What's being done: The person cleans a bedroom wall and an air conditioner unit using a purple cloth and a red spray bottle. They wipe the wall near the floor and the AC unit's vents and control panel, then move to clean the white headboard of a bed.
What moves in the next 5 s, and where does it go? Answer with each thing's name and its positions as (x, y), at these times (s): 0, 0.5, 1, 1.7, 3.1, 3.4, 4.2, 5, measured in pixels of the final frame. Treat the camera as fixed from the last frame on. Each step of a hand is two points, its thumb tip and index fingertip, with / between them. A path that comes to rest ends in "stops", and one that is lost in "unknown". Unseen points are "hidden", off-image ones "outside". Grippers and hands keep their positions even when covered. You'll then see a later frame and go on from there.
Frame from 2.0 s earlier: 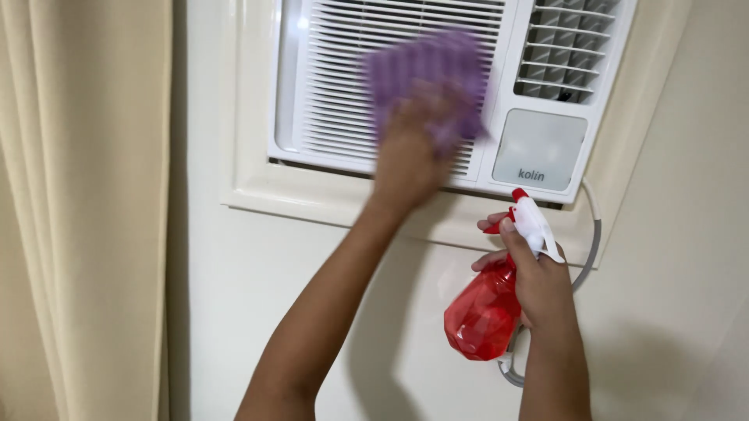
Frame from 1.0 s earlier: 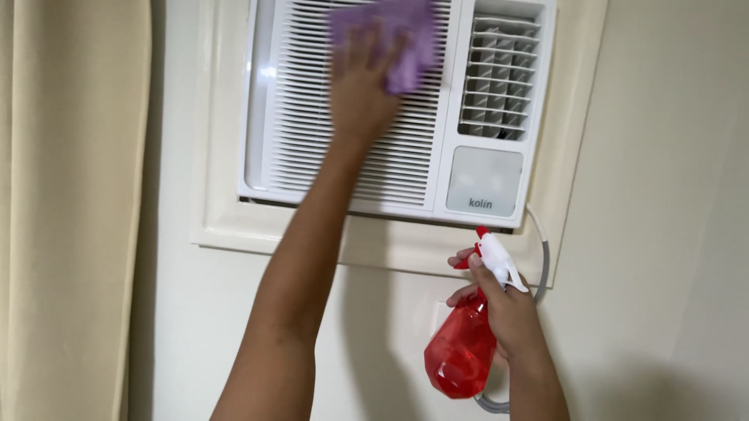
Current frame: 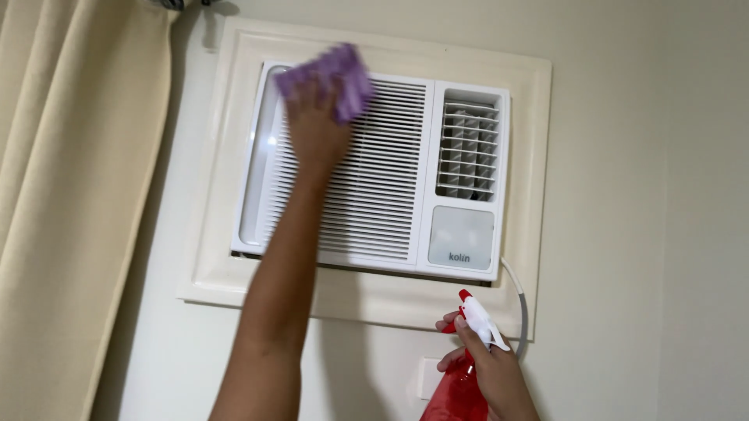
purple striped cloth: (328, 82) (440, 107) (360, 77) (463, 101) (489, 219) (394, 193) (446, 275) (307, 211)
red spray bottle: (463, 377) (439, 376) (462, 386) outside outside outside outside (457, 271)
left hand: (353, 115)/(343, 76) (447, 136)/(444, 96) (382, 101)/(372, 70) (482, 140)/(475, 104) (490, 246)/(502, 217) (436, 228)/(420, 189) (435, 299)/(446, 262) (342, 230)/(322, 200)
right hand: (459, 315)/(447, 321) (438, 313)/(425, 318) (459, 321)/(446, 329) (513, 357)/(500, 356) (530, 384)/(516, 385) (519, 400)/(513, 382) (473, 382)/(466, 369) (413, 248)/(467, 231)

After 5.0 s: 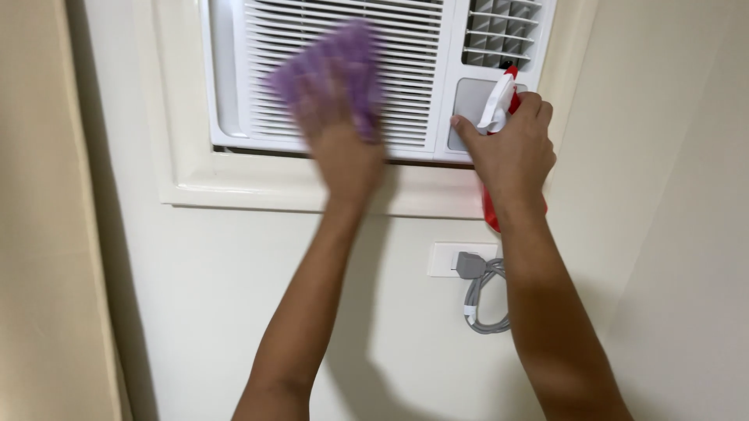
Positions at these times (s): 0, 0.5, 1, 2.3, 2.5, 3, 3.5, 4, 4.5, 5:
purple striped cloth: (330, 77) (346, 35) outside (286, 121) (339, 102) (480, 91) (472, 125) (472, 144) (510, 119) (494, 178)
red spray bottle: (503, 146) (503, 145) (496, 142) (484, 141) (487, 137) (579, 173) (583, 188) (601, 218) (585, 325) (575, 348)
translucent air conditioner control panel door: (475, 108) (475, 108) (475, 108) (469, 103) (463, 103) (543, 115) (564, 115) (598, 122) (608, 130) (608, 130)
left hand: (374, 102)/(350, 61) (365, 67)/(356, 9) outside (308, 150)/(288, 103) (351, 142)/(353, 87) (490, 127)/(495, 79) (478, 158)/(479, 115) (483, 173)/(486, 137) (508, 132)/(509, 96) (493, 150)/(479, 134)
right hand: (455, 122)/(519, 99) (445, 117)/(512, 95) (454, 110)/(513, 90) (453, 111)/(491, 90) (447, 113)/(488, 93) (570, 116)/(579, 108) (575, 120)/(576, 120) (597, 147)/(597, 147) (575, 262)/(557, 258) (559, 285)/(542, 287)

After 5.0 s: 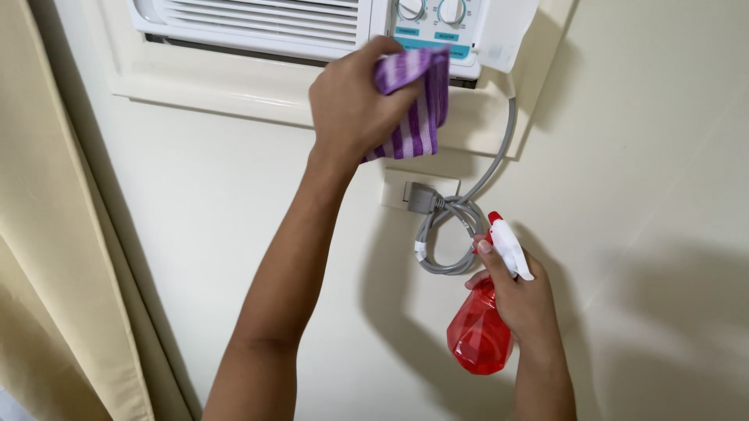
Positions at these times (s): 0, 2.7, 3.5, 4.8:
purple striped cloth: (412, 103) hidden (454, 100) hidden
red spray bottle: (485, 311) (476, 369) (464, 378) (481, 383)
right hand: (483, 241)/(477, 242) (475, 292)/(470, 293) (456, 304)/(452, 308) (477, 309)/(472, 313)

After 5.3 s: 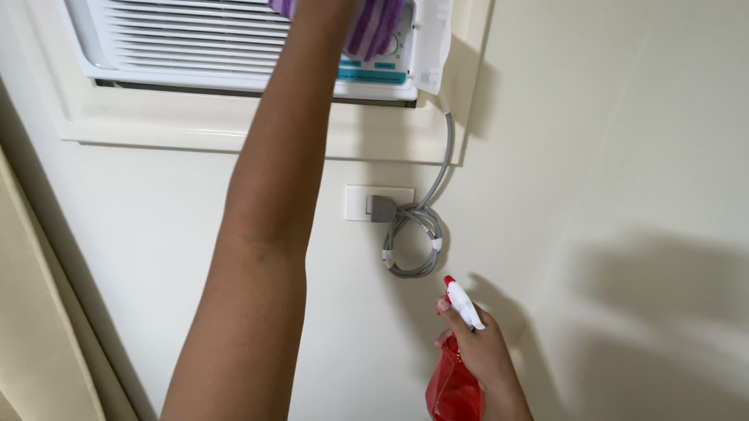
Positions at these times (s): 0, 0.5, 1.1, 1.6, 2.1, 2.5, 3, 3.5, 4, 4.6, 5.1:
purple striped cloth: hidden (385, 50) (383, 152) (327, 168) (357, 352) outside outside outside outside outside outside
red spray bottle: (454, 367) (447, 362) (451, 391) (438, 394) (434, 399) outside outside outside outside outside outside
translucent air conditioner control panel door: (433, 41) (433, 41) (426, 49) (376, 50) (379, 61) hidden hidden hidden hidden hidden hidden
right hand: (443, 301)/(440, 305) (430, 301)/(427, 304) (433, 325)/(428, 315) (416, 328)/(413, 329) (416, 346)/(411, 341) (355, 400)/(350, 394) outside outside outside outside outside

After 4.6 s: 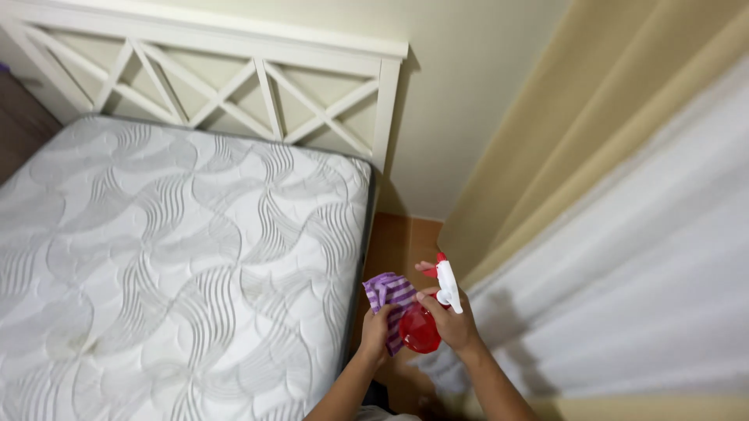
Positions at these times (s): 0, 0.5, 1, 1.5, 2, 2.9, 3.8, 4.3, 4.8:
purple striped cloth: (390, 302) (377, 182) (392, 127) (361, 110) (386, 65) (389, 70) (205, 40) (152, 28) (146, 32)
red spray bottle: (426, 318) (424, 190) (437, 104) (430, 114) (416, 119) (426, 112) (311, 84) (267, 69) (267, 66)
left hand: (392, 302)/(398, 298) (376, 181)/(380, 178) (387, 123)/(392, 126) (365, 109)/(361, 110) (386, 79)/(377, 63) (404, 78)/(401, 67) (223, 51)/(218, 41) (183, 31)/(174, 26) (169, 32)/(157, 24)
right hand: (422, 294)/(427, 262) (420, 168)/(424, 154) (429, 87)/(433, 72) (417, 98)/(415, 97) (407, 102)/(407, 102) (417, 96)/(413, 90) (299, 73)/(297, 68) (260, 59)/(255, 52) (261, 54)/(258, 47)

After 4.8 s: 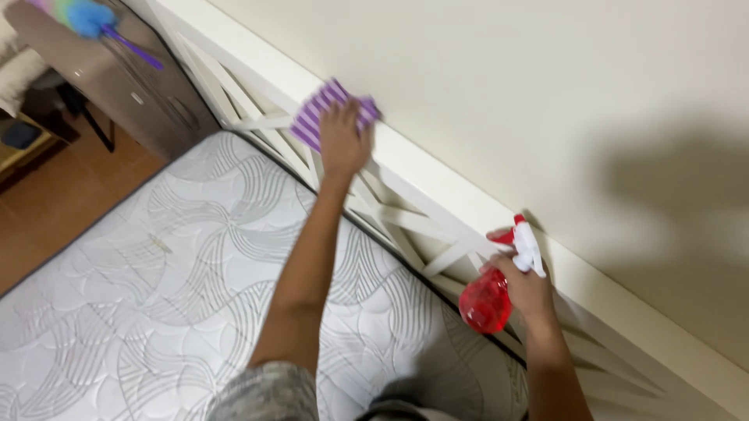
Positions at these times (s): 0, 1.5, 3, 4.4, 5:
purple striped cloth: (331, 113) (234, 44) (268, 61) (505, 260) (455, 177)
red spray bottle: (494, 288) (310, 102) (301, 114) (581, 367) (511, 304)
left hand: (363, 123)/(351, 102) (260, 61)/(246, 41) (280, 78)/(281, 50) (518, 294)/(537, 267) (469, 211)/(467, 176)
right hand: (494, 259)/(494, 236) (285, 55)/(290, 61) (304, 95)/(305, 78) (586, 318)/(587, 305) (508, 260)/(513, 252)

